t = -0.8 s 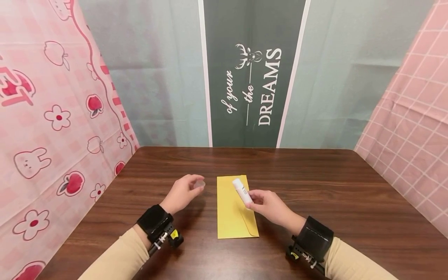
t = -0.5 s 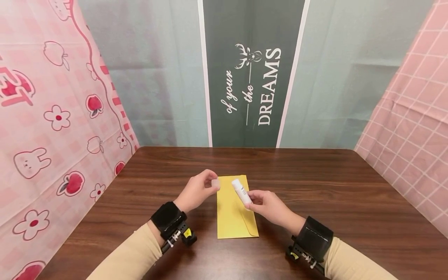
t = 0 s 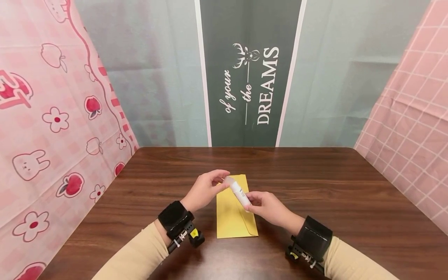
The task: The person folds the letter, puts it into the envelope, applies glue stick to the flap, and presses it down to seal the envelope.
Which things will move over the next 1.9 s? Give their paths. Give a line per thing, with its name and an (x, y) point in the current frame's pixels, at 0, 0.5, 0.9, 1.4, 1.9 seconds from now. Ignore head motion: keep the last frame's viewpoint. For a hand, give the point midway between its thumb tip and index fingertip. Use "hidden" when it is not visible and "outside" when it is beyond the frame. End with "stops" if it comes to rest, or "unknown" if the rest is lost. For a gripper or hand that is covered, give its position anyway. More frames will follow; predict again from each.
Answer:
translucent glue stick cap: (228, 180) (231, 184) (233, 186) (234, 188) hidden
left hand: (234, 182) (238, 186) (240, 188) (241, 192) unknown

